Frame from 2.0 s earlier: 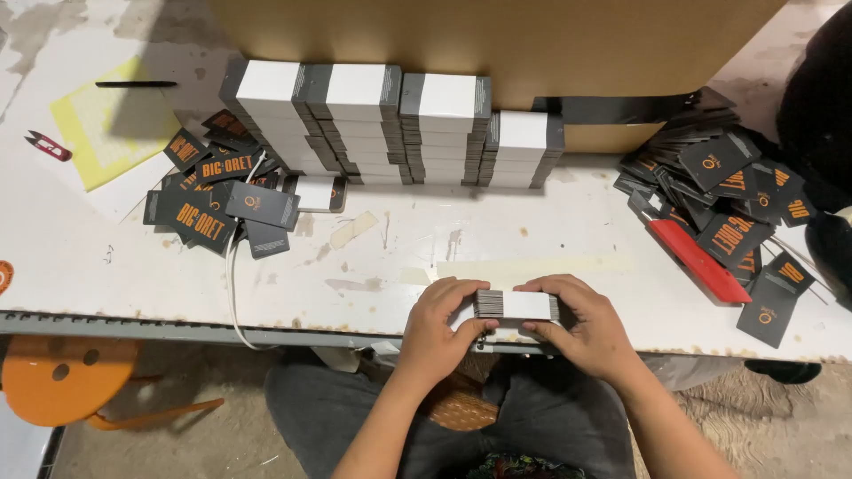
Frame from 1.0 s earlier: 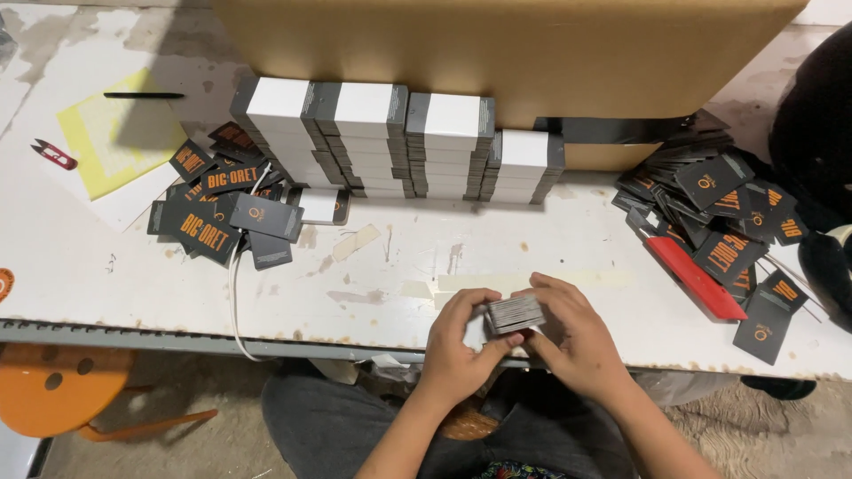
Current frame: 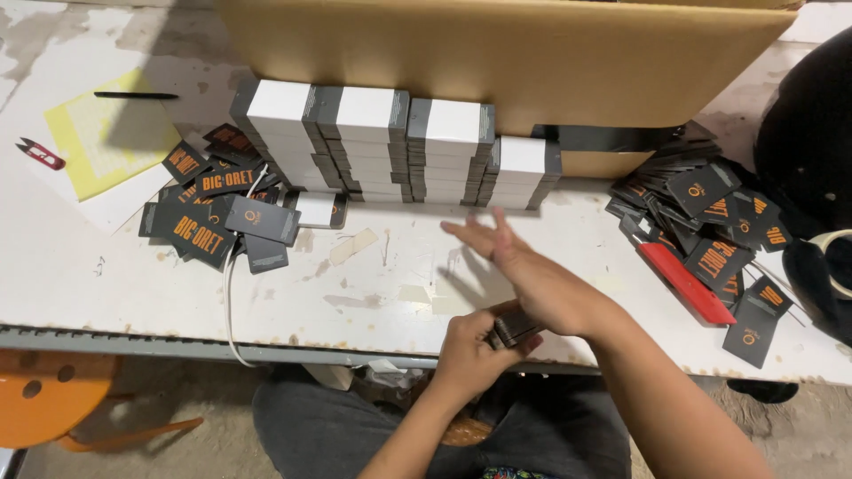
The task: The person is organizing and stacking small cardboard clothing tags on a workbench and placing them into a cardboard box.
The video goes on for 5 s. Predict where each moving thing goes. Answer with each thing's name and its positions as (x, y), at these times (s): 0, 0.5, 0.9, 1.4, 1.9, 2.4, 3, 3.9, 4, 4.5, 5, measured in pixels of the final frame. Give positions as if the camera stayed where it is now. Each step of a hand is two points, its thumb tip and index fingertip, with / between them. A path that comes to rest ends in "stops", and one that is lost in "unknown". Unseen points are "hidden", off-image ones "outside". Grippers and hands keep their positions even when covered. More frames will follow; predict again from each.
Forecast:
bundle of black tags with white paper band: (514, 325) (507, 345) (512, 310) (495, 322) (515, 310) (513, 315) (514, 326) (516, 318) (517, 318) (517, 319) (527, 311)
left hand: (538, 342)/(532, 318) (534, 349)/(511, 319) (499, 330)/(492, 298) (508, 334)/(495, 310) (455, 274)/(459, 231) (431, 292)/(459, 236) (425, 282)/(466, 231) (502, 338)/(499, 310) (503, 336)/(500, 309) (506, 344)/(502, 309) (521, 331)/(516, 306)
right hand: (503, 236)/(442, 226) (477, 277)/(442, 269) (650, 247)/(557, 242) (496, 249)/(469, 230) (587, 234)/(501, 210) (588, 234)/(506, 218) (583, 258)/(517, 222) (548, 329)/(538, 295) (545, 330)/(539, 297) (543, 324)/(540, 294) (555, 321)/(549, 283)

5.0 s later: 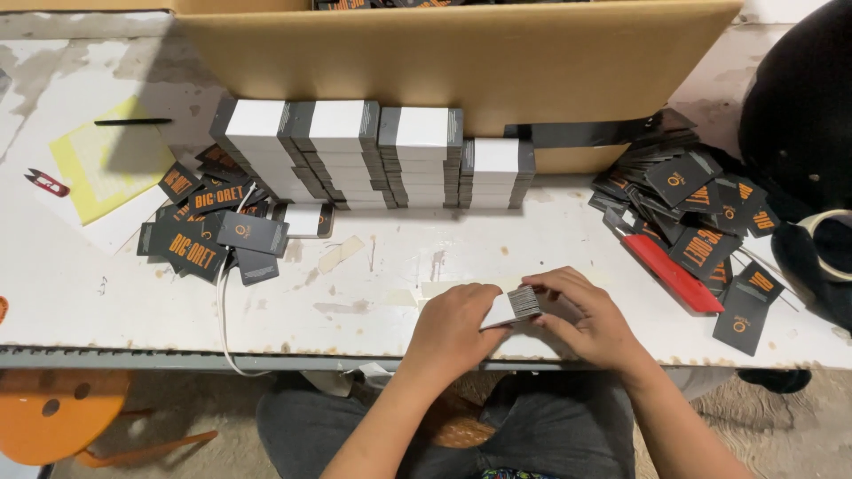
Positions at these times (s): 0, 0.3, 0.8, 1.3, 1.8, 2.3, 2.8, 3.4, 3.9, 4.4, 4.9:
bundle of black tags with white paper band: (507, 307) (502, 300) (496, 314) (499, 325) (496, 316) (497, 318) (513, 319) (496, 334) (504, 335) (503, 331) (488, 295)
left hand: (501, 328)/(497, 303) (507, 320)/(502, 287) (461, 289)/(500, 273) (457, 297)/(499, 290) (464, 272)/(488, 275) (472, 276)/(483, 280) (454, 281)/(492, 272) (523, 313)/(513, 294) (534, 314)/(522, 299) (467, 257)/(523, 275) (428, 273)/(474, 262)
right hand: (534, 316)/(527, 279) (519, 338)/(519, 263) (523, 341)/(506, 261) (526, 348)/(506, 282) (484, 375)/(492, 269) (487, 366)/(491, 273) (511, 380)/(514, 275) (484, 378)/(507, 266) (495, 381)/(519, 266) (494, 386)/(528, 260) (498, 316)/(521, 269)

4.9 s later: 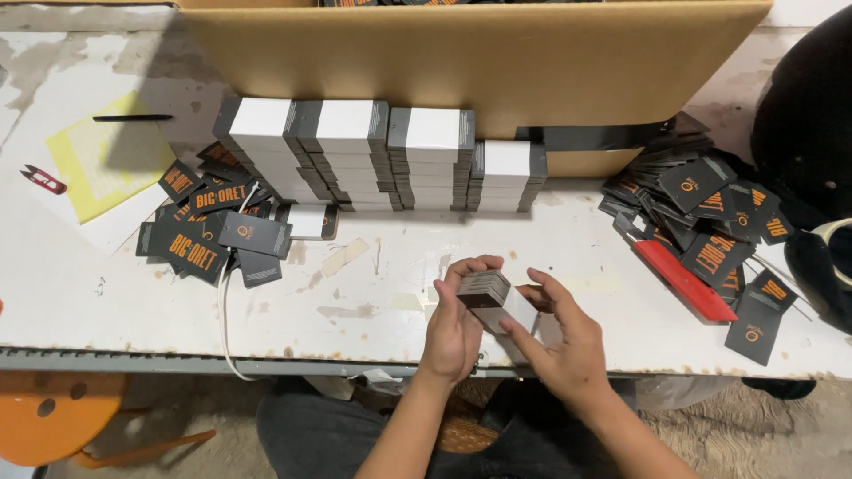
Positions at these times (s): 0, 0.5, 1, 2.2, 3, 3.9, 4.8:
bundle of black tags with white paper band: (498, 303) (513, 307) (519, 311) (514, 154) (505, 147) (515, 142) (514, 142)
left hand: (437, 281)/(484, 269) (487, 280)/(502, 266) (488, 283)/(501, 267) (458, 282)/(457, 261) (462, 284)/(461, 265) (518, 220)/(500, 173) (479, 226)/(485, 213)
right hand: (507, 325)/(531, 276) (515, 328)/(522, 271) (525, 330)/(525, 283) (520, 175)/(521, 153) (508, 169)/(516, 143) (543, 195)/(548, 164) (582, 200)/(583, 172)

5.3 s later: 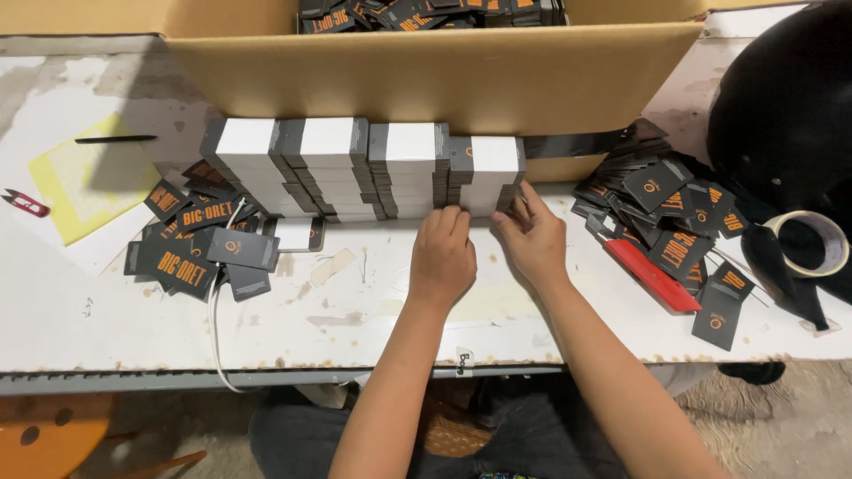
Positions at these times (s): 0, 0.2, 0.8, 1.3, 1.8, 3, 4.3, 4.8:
left hand: (458, 234)/(465, 219) (463, 237)/(466, 218) (465, 225)/(462, 179) (470, 225)/(475, 186) (484, 239)/(503, 199) (468, 221)/(476, 226) (481, 225)/(485, 232) (477, 226)/(481, 234)
right hand: (497, 217)/(523, 174) (496, 209)/(508, 183) (509, 206)/(522, 160) (477, 217)/(489, 173) (538, 207)/(549, 182) (505, 213)/(503, 242) (611, 190)/(615, 177) (599, 181)/(610, 122)

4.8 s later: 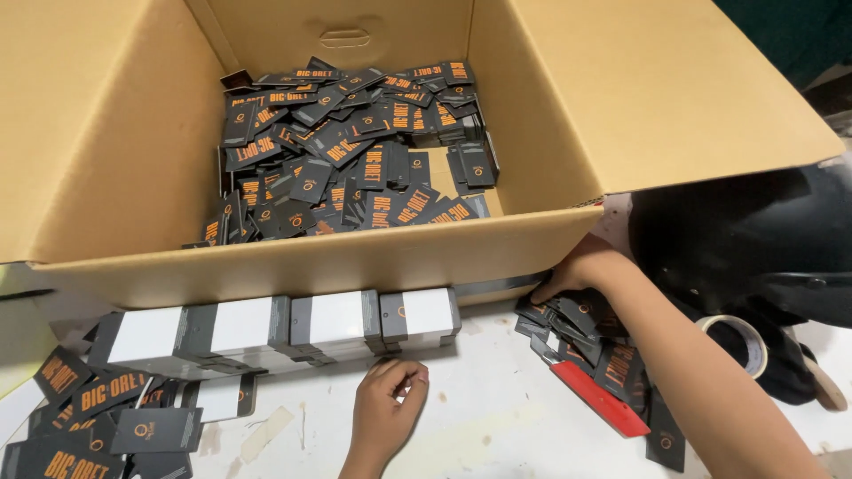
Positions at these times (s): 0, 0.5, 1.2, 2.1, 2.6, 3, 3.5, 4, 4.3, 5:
handful of loose black tags: hidden (601, 245) (506, 400) (498, 408) stops
small stack of black and orange tags: hidden hidden hidden (465, 432) (398, 448) (380, 471) outside outside outside outside
black tag with orange logo: hidden hidden hidden (565, 374) (499, 436) (428, 470) (419, 478) hidden hidden hidden
left hand: (420, 378)/(424, 383) (419, 379)/(425, 383) (425, 390)/(430, 388) outside/(450, 416) (393, 453)/(391, 456) (370, 475)/(377, 435) outside (364, 470)/outside (383, 466)/outside outside/(423, 473)
right hand: (535, 308)/(539, 241) (592, 266)/(583, 233) (530, 450)/(525, 375) (601, 397)/(596, 384) (525, 454)/(534, 417) (440, 448)/(430, 421) (436, 458)/(427, 438) outside/(387, 458) outside outside

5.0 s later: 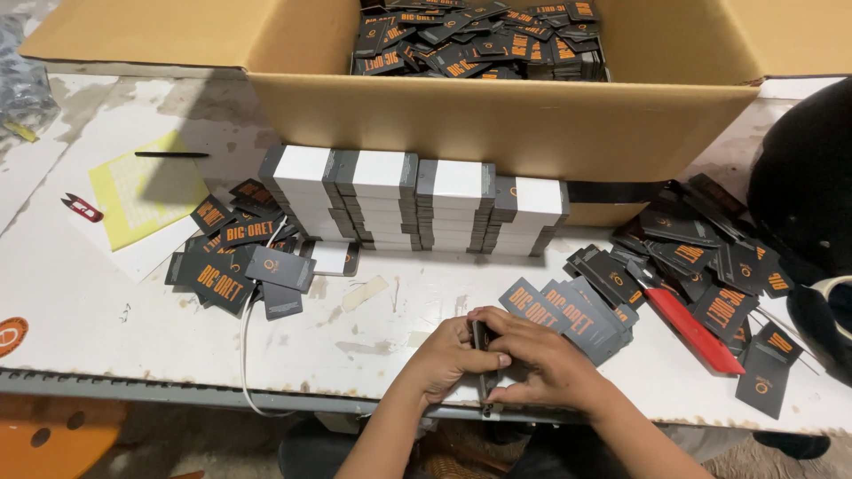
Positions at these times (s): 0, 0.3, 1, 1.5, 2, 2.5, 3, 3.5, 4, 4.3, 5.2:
small stack of black and orange tags: (481, 365) (469, 347) (465, 342) (466, 343) (470, 355) (481, 380) (484, 370) (472, 362) (457, 346) (455, 341) (446, 339)
black BIG ORET tag: (530, 306) (530, 308) (523, 329) (512, 330) (481, 357) (486, 357) (492, 356) (497, 355) (492, 333) stops
left hand: (506, 360)/(511, 335) (495, 347)/(482, 322) (493, 348)/(478, 311) (496, 353)/(480, 299) (499, 366)/(497, 314) (503, 402)/(511, 359) (511, 372)/(516, 346) (493, 357)/(499, 340) (478, 338)/(474, 321) (484, 341)/(474, 321) (480, 340)/(461, 329)
right hand: (488, 402)/(491, 360) (544, 319)/(554, 298) (530, 336)/(535, 313) (511, 338)/(515, 325) (481, 415)/(475, 356) (489, 430)/(483, 366) (495, 420)/(490, 364) (508, 409)/(503, 313) (520, 348)/(515, 336) (540, 332)/(523, 329) (531, 326)/(526, 357)

